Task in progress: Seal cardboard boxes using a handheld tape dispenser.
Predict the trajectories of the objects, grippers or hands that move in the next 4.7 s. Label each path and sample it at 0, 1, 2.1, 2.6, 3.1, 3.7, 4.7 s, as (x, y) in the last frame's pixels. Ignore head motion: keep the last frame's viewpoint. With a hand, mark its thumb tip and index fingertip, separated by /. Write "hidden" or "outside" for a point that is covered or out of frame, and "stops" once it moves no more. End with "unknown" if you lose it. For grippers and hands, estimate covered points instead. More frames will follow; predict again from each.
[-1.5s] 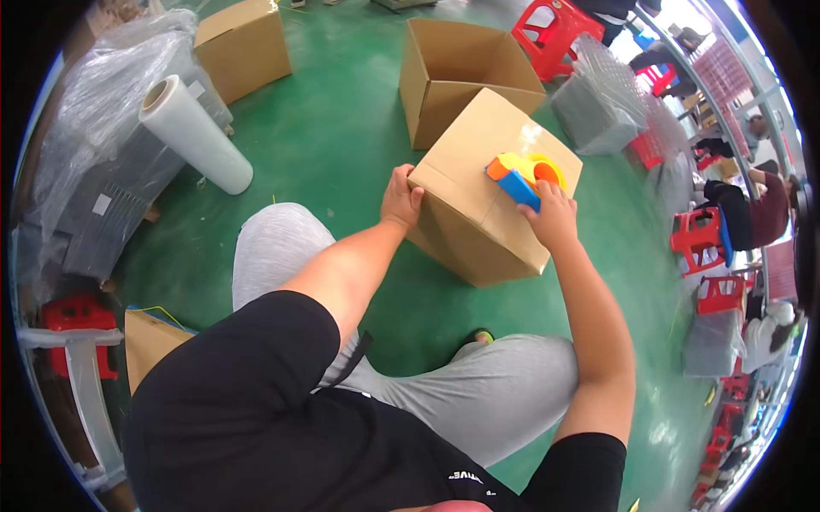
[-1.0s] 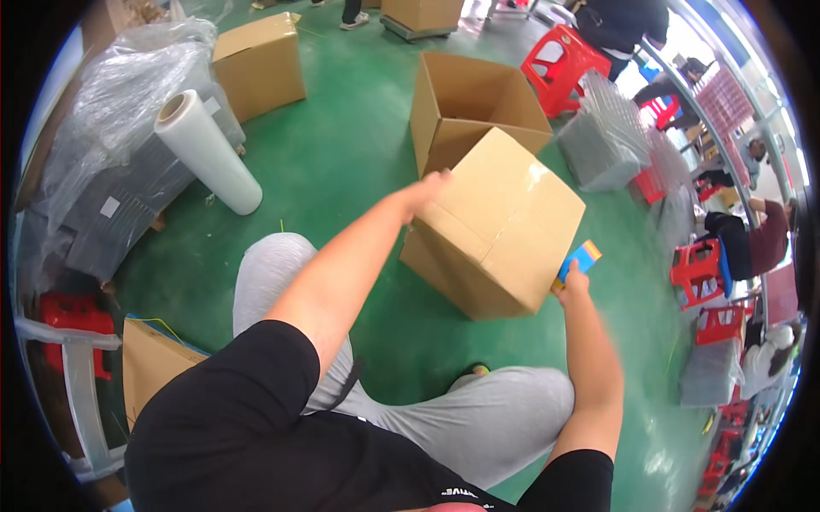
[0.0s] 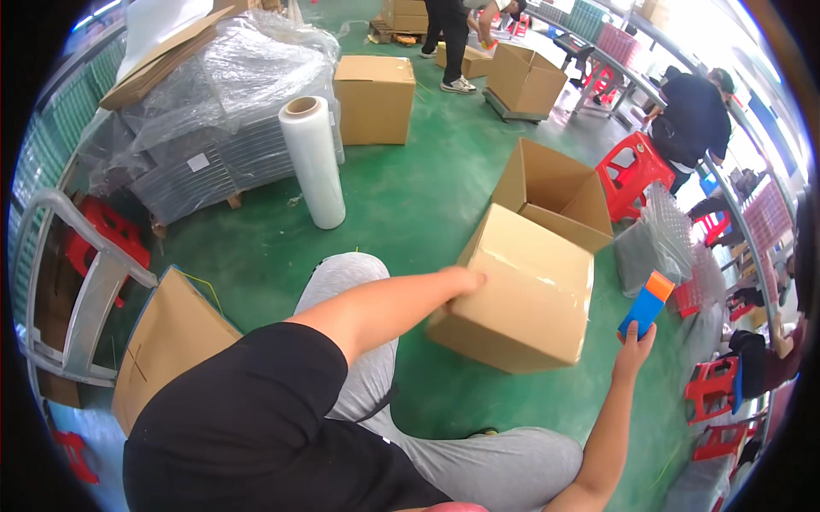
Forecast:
brown cardboard box: (515, 289) (549, 318) stops
blue and orange tape dispenser: (646, 306) (576, 323) (594, 394) (587, 390) (598, 393) (601, 408) (623, 369)
left hand: (492, 273)/(468, 291) (542, 288)/(530, 303) (479, 270)/(469, 278) (471, 291)/(469, 300) (508, 263)/(501, 238) (508, 355)/(543, 336) unknown
right hand: (637, 320)/(640, 318) (556, 343)/(572, 308) (603, 426)/(615, 403) (593, 420)/(602, 397) (594, 420)/(601, 401) (596, 445)/(609, 417) (617, 368)/(630, 366)

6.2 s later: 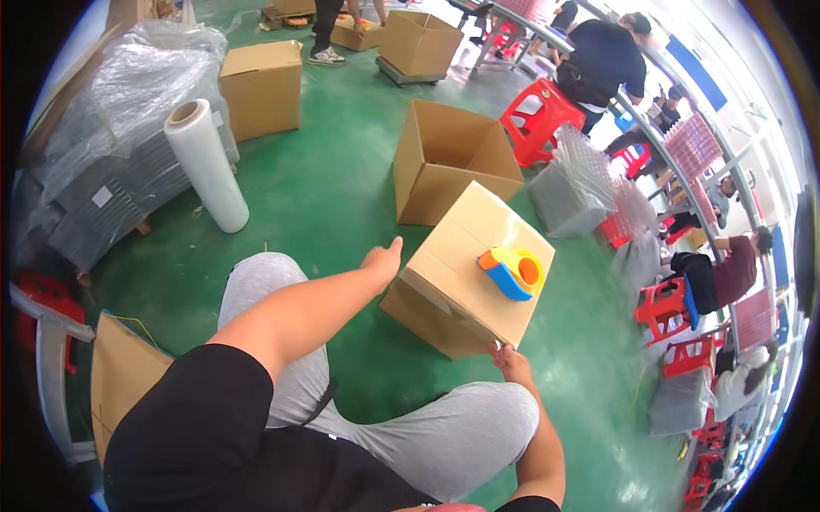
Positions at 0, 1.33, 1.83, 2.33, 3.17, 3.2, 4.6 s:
brown cardboard box: (469, 271) (480, 281) (479, 272) (481, 265) (461, 266) (471, 269) (463, 160)
left hand: (401, 236)/(385, 251) (417, 275)/(406, 281) (431, 249)/(425, 231) (441, 292)/(449, 263) (440, 260)/(416, 236) (446, 260)/(413, 237) (347, 111)/(363, 98)
right hand: (507, 344)/(494, 346) (513, 347)/(503, 372) (471, 337)/(461, 329) (460, 327)/(453, 321) (520, 311)/(540, 298) (514, 298)/(537, 278) (557, 238)/(539, 217)

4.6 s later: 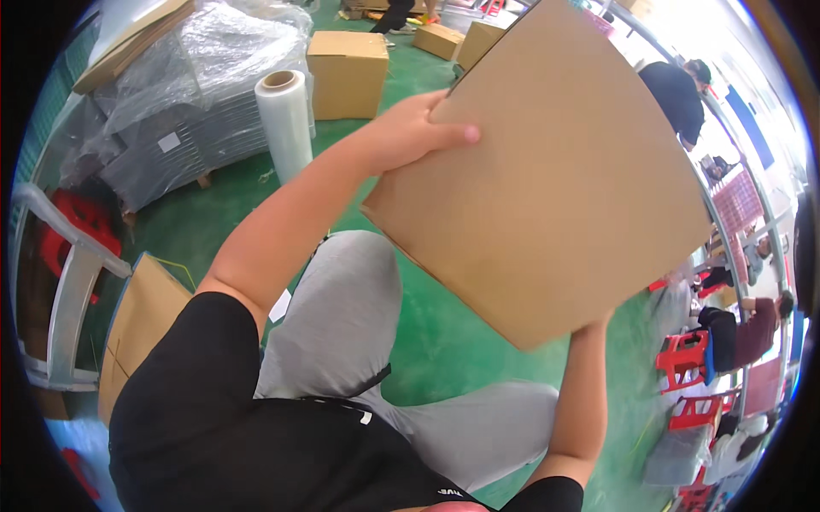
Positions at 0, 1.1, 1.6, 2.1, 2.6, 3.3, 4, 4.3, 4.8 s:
brown cardboard box: (545, 179) (376, 171) (345, 185) (341, 188) (305, 211) stops
blue and orange tape dispenser: hidden (548, 235) (498, 245) (490, 239) (492, 247) (473, 257) (555, 248) (680, 292) (675, 467)
brown cardboard box: (141, 326) (141, 326) (141, 326) (141, 326) (141, 326) (152, 362) (87, 123) (323, 17) (619, 299)
left hand: (478, 118)/(478, 107) (312, 195)/(318, 177) (283, 173)/(277, 170) (374, 251)/(368, 251) (262, 249)/(257, 240) (232, 400)/(214, 359) unknown
right hand: (612, 264)/(598, 243) (541, 262)/(553, 248) (505, 279)/(519, 258) (501, 274)/(516, 253) (505, 276)/(517, 255) (487, 286)/(498, 261) (533, 270)/(548, 248) (646, 292)/(657, 286) (649, 436)/(655, 424)

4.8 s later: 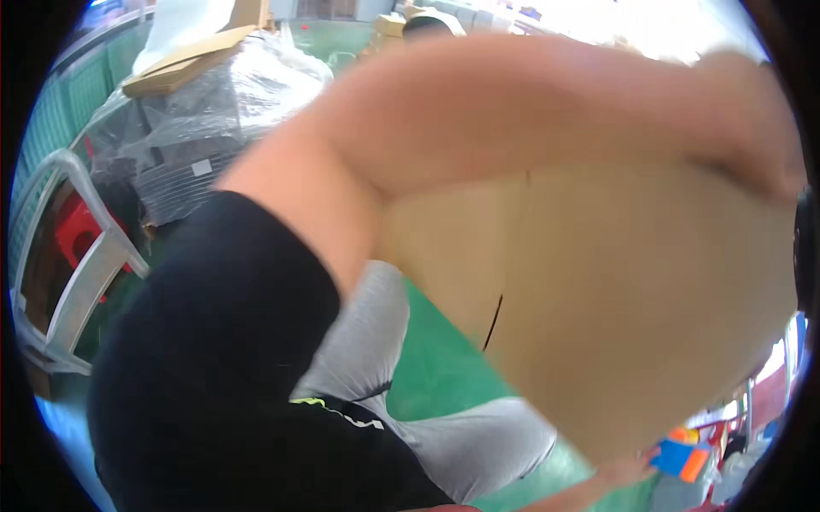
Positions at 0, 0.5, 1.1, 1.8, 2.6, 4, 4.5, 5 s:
blue and orange tape dispenser: (680, 456) (690, 486) (707, 437) (660, 380) (640, 364) (505, 320) (531, 332) (608, 316)
brown cardboard box: (589, 294) (632, 299) (610, 285) (539, 312) (539, 312) (553, 314) (570, 294) (545, 327)
left hand: outside (752, 158)/(719, 94) (693, 266)/(682, 232) (508, 262)/(496, 246) (500, 257)/(487, 220) (470, 264)/(465, 260) (456, 321)/(447, 302) (454, 391)/(445, 363)
right hand: (649, 437)/(653, 427) (664, 468)/(672, 457) (682, 435)/(701, 428) (639, 383)/(651, 388) (632, 363)/(630, 359) (506, 344)/(517, 338) (548, 355)/(552, 330) (604, 323)/(599, 322)

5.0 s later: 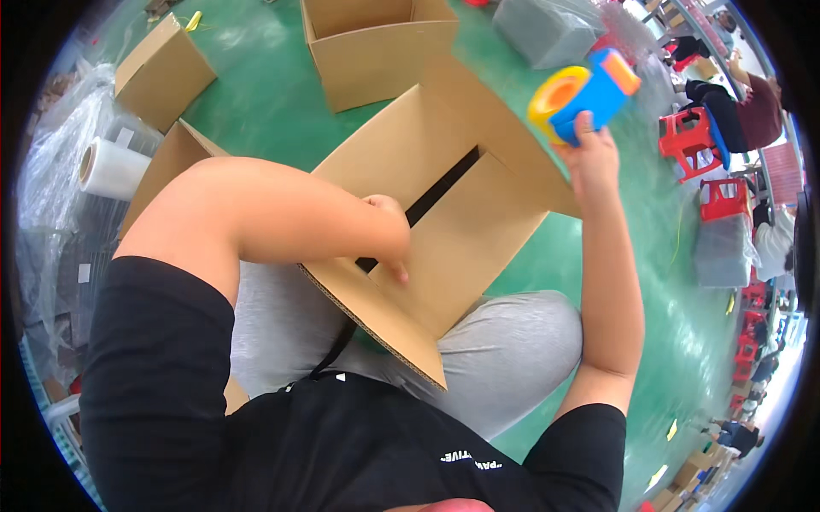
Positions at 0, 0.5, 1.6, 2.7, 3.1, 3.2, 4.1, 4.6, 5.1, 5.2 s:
blue and orange tape dispenser: (583, 97) (494, 140) (485, 180) stops
brown cardboard box: (436, 218) (415, 222) (426, 207) (451, 179) (460, 182) (464, 181) (475, 184) (465, 183) stops
left hand: (403, 285)/(379, 247) (356, 285)/(347, 223) (395, 126)/(383, 120) (397, 121)/(388, 133) (407, 126)/(382, 123) (412, 126)/(389, 123) (425, 136)/(398, 118) (423, 137)/(397, 124) (428, 124)/(395, 120) (434, 131)/(397, 115)
right hand: (581, 112)/(571, 108) (497, 170)/(481, 150) (528, 183)/(543, 188) (451, 104)/(463, 89) (580, 122)/(580, 118) (633, 156)/(621, 162) (563, 162)/(584, 154) (437, 101)/(448, 86) stops

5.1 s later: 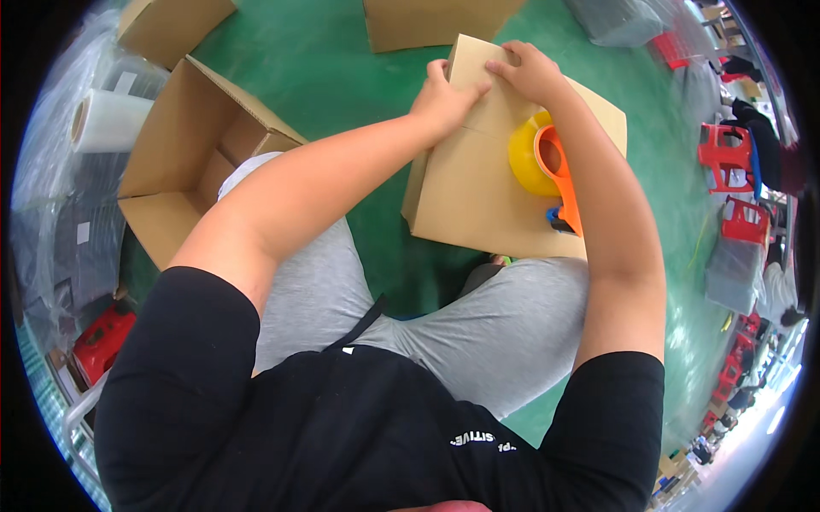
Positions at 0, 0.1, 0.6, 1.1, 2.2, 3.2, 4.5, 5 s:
blue and orange tape dispenser: (543, 166) (543, 166) (550, 177) (579, 148) (569, 148) (546, 138) (524, 143) (547, 149)
brown cardboard box: (510, 154) (511, 153) (510, 152) (506, 158) (495, 164) (495, 164) (495, 164) (514, 157)
left hand: (487, 84)/(445, 71) (491, 93)/(448, 67) (485, 90)/(443, 64) (489, 91)/(450, 67) (564, 137)/(547, 143) (480, 112)/(486, 115) (412, 108)/(408, 119) (448, 117)/(438, 124)
right hand: (489, 62)/(506, 48) (495, 63)/(508, 48) (590, 191)/(577, 171) (605, 177)/(601, 117) (595, 167)/(601, 125) (541, 146)/(540, 104) (573, 161)/(562, 129) (589, 166)/(579, 135)

